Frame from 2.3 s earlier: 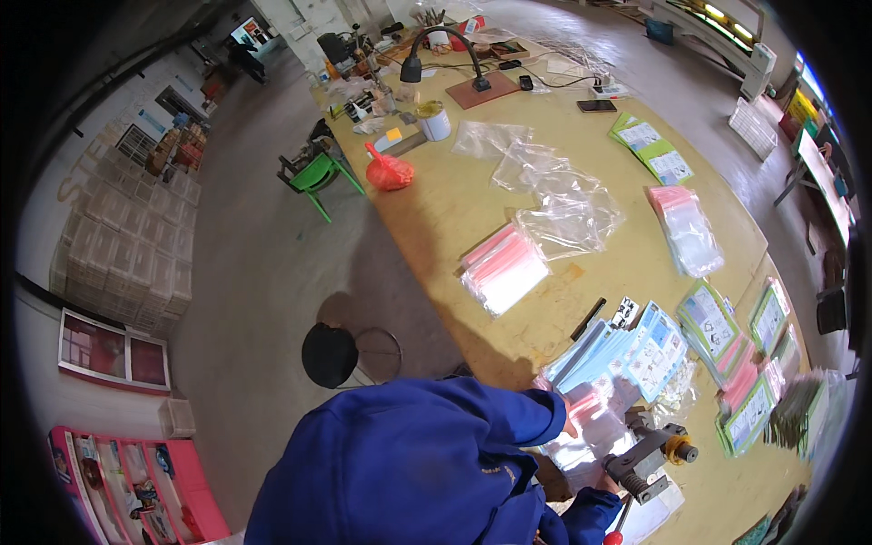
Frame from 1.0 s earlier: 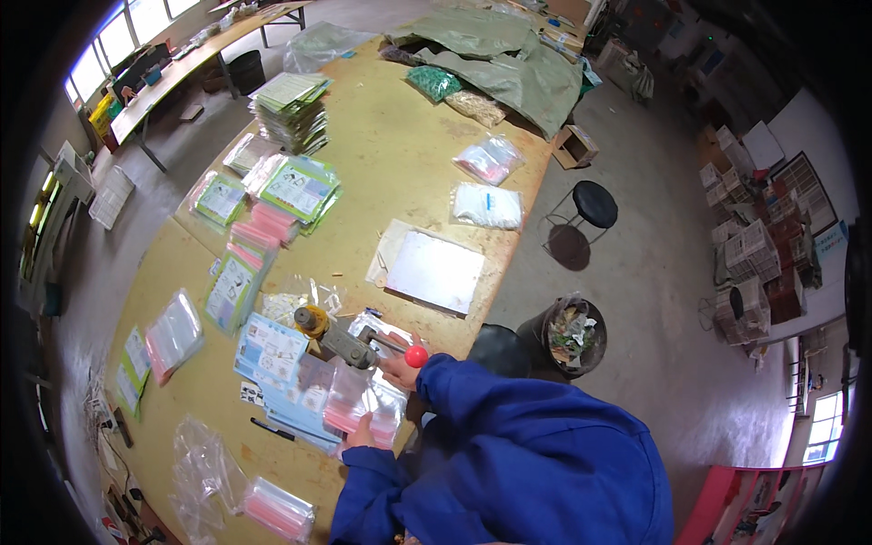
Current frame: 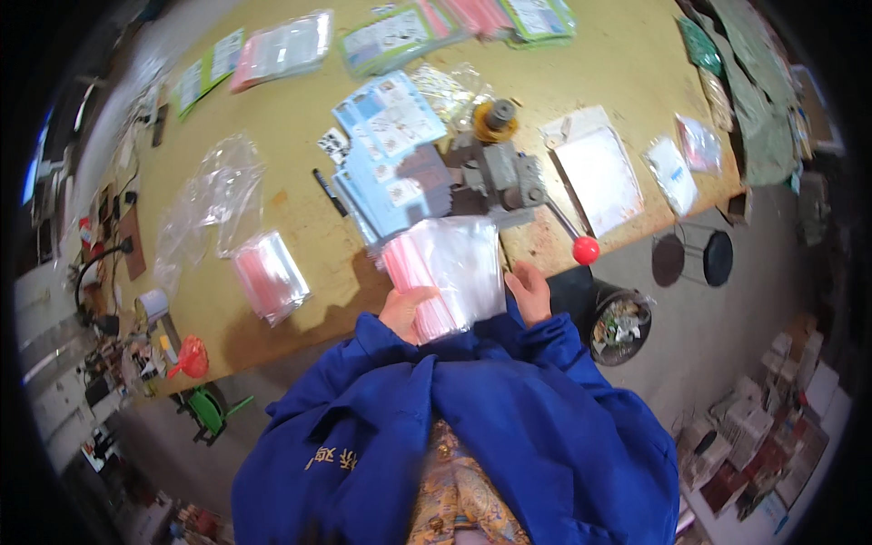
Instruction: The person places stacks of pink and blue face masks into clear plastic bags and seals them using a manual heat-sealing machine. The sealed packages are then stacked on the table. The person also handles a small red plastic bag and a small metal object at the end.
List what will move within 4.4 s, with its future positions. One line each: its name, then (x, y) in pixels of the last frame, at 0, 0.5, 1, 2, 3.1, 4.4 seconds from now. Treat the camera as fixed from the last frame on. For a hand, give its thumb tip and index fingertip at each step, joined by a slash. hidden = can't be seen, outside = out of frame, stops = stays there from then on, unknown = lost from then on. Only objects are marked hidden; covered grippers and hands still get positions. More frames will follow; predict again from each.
stack of pink-topped clear bags: (443, 272) (375, 272) (275, 261) (307, 285) (318, 261) (285, 45)
left hand: (434, 291)/(440, 276) (340, 314)/(359, 268) (262, 282)/(283, 255) (329, 321)/(319, 297) (324, 300)/(316, 283) (192, 141)/(198, 137)
right hand: (506, 275)/(515, 264) (441, 241)/(418, 233) (335, 235)/(329, 242) (357, 263)/(335, 238) (374, 235)/(371, 219) (333, 35)/(338, 27)

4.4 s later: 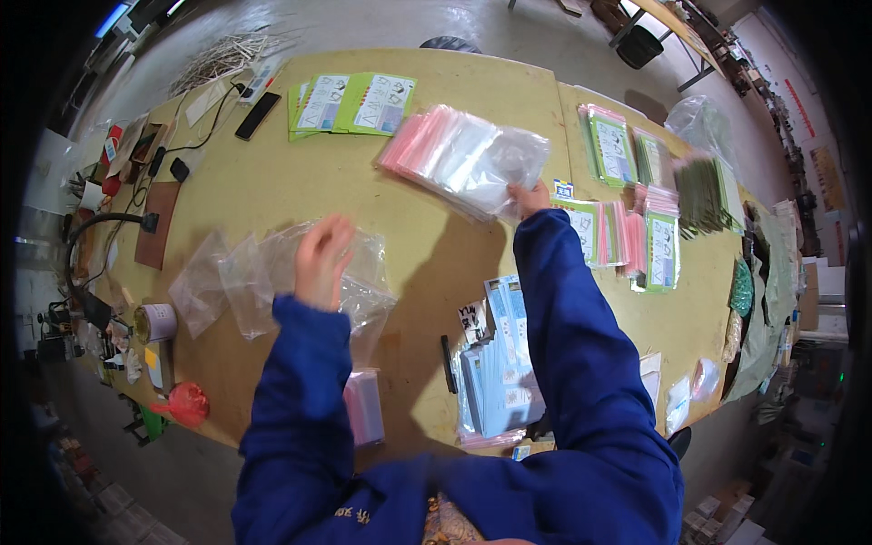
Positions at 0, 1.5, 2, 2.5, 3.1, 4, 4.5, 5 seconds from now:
stack of pink-topped clear bags: (463, 159) (448, 172) stops
bunch of clear zip bags: (327, 279) (305, 267) (277, 294) (274, 295) (276, 293) (258, 312) (279, 449) outside
left hand: (339, 235)/(336, 220) (257, 303)/(243, 307) (261, 341)/(274, 322) (278, 324)/(278, 308) (280, 309)/(289, 304) (266, 334)/(254, 319) (285, 480)/(270, 456) outside
right hand: (512, 186)/(516, 175) (378, 304)/(377, 288) (319, 310)/(322, 310) (309, 295)/(304, 285) (382, 282)/(404, 273) (391, 306)/(383, 294) (340, 481)/(326, 460) outside

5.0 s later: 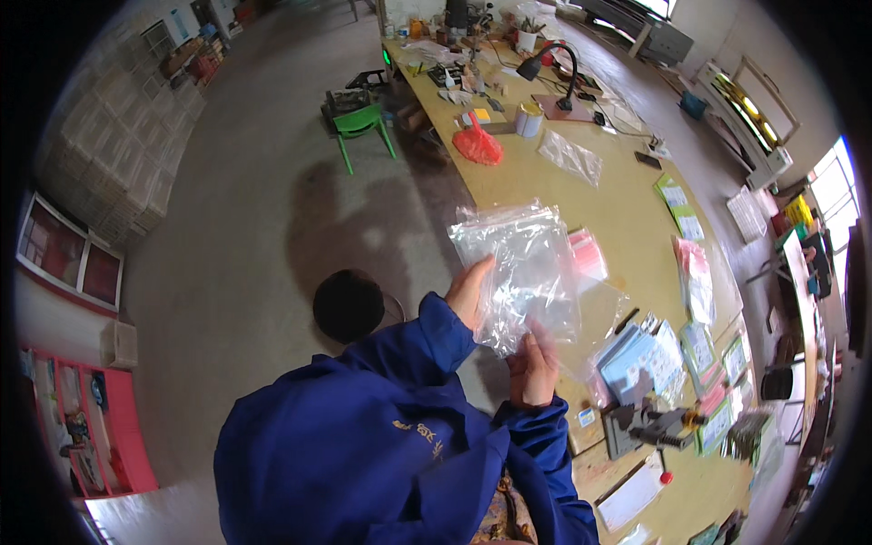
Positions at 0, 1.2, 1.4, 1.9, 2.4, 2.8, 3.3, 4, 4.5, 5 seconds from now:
bunch of clear zip bags: (520, 279) outside outside hidden hidden hidden hidden hidden hidden hidden
left hand: (492, 257)/(512, 259) outside outside outside unknown
right hand: (532, 336)/(529, 319) outside outside outside outside unknown

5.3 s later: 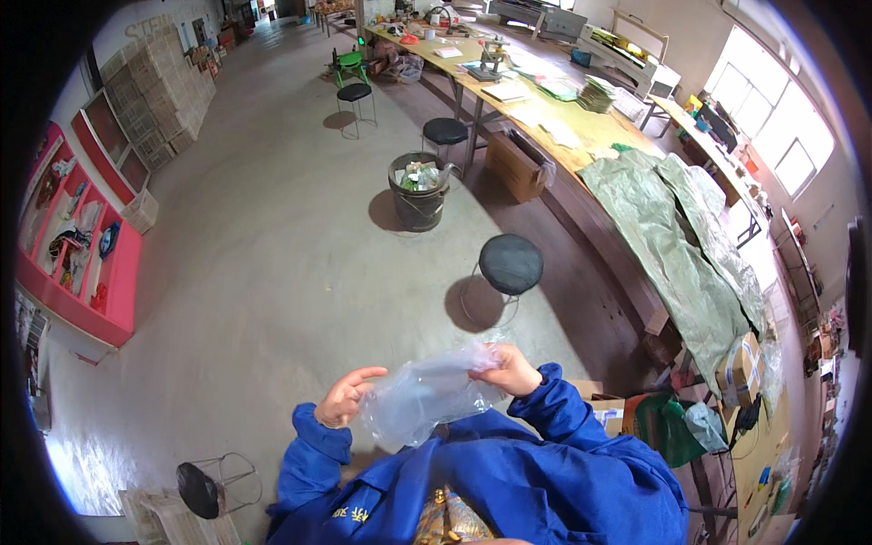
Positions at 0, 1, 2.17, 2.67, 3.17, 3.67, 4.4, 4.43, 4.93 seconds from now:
bunch of clear zip bags: (429, 392) (315, 127) (438, 61) (462, 34) (459, 49) stops
left hand: (358, 404)/(385, 371) (296, 155)/(299, 156) (327, 102)/(327, 104) (350, 86)/(349, 86) (367, 70)/(367, 71) (403, 46)/(403, 48) (410, 42)/(410, 41) stops
right hand: (471, 375)/(466, 366) (340, 135)/(341, 134) (447, 74)/(446, 77) (464, 47)/(466, 49) (459, 60)/(460, 66) (413, 45)/(414, 44) (426, 51)/(427, 53) stops

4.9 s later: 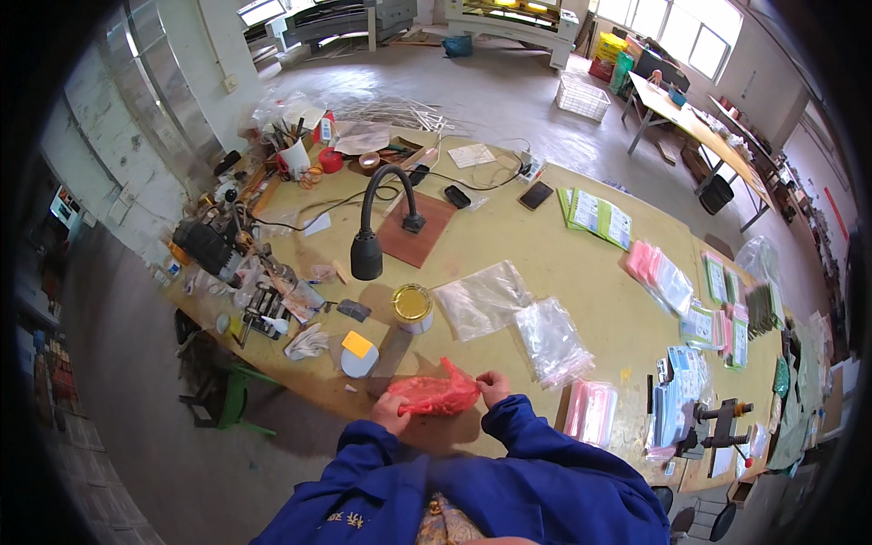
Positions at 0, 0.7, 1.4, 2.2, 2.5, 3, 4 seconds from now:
handful of small brown nuts: hidden hidden hidden (436, 394) (394, 419) (241, 502) (113, 463)
left hand: (407, 408)/(405, 403) (389, 414)/(389, 415) (393, 414)/(396, 406) (390, 416)/(378, 402) (339, 428)/(370, 423) (242, 484)/(247, 477) (112, 465)/(113, 463)
right hand: (476, 381)/(476, 375) (459, 405)/(457, 399) (421, 402)/(420, 400) (434, 394)/(430, 390) (388, 426)/(375, 417) (241, 510)/(234, 515) (111, 461)/(113, 461)

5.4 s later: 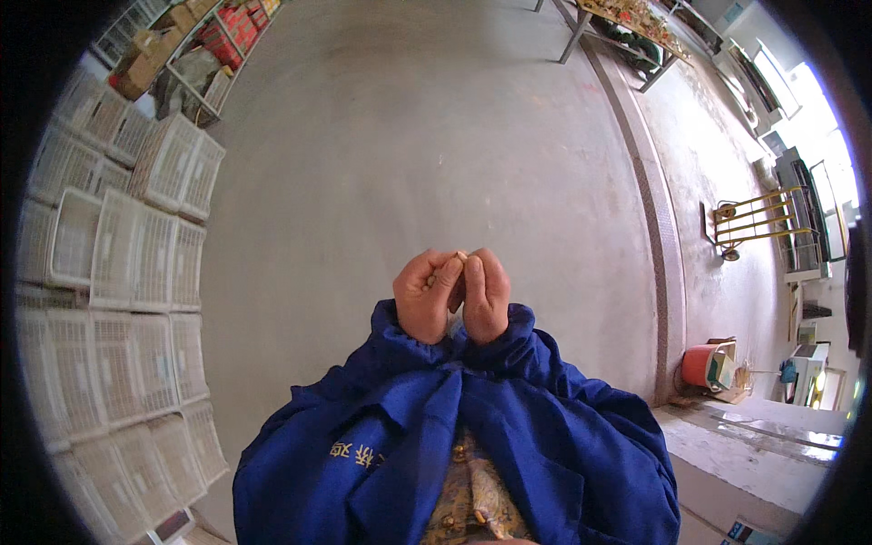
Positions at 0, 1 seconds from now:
handful of small brown nuts: (454, 264) outside
left hand: (452, 260)/(460, 260) outside
right hand: (466, 260)/(458, 276) outside

